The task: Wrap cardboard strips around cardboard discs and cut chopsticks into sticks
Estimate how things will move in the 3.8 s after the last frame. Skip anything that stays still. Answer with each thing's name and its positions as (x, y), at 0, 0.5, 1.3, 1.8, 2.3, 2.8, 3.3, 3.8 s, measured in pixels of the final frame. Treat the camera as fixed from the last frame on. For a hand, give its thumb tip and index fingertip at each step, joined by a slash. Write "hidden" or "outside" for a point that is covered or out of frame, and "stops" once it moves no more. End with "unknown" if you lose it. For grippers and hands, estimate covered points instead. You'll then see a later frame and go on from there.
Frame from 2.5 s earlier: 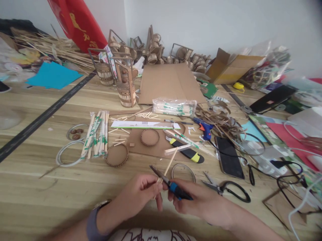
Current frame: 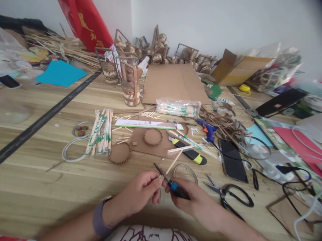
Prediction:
blue and black pliers: (174, 185) (173, 185) (173, 185) (174, 171) (168, 171) (166, 170) (183, 170) (169, 178)
wooden chopstick: (171, 167) (170, 167) (172, 165) (168, 166) (174, 167) (172, 168) (173, 173) (160, 179)
short wooden stick: (159, 178) (159, 178) (158, 177) (158, 172) (158, 171) (158, 170) (158, 168) hidden
left hand: (167, 176)/(163, 192) (165, 173)/(164, 189) (161, 175)/(159, 190) (157, 173)/(159, 181) unknown
right hand: (175, 204)/(172, 199) (176, 205)/(169, 198) (174, 201)/(169, 197) (175, 173)/(167, 165) (171, 174)/(169, 173) (171, 176)/(167, 174) (173, 170)/(172, 173) (170, 182)/(162, 175)

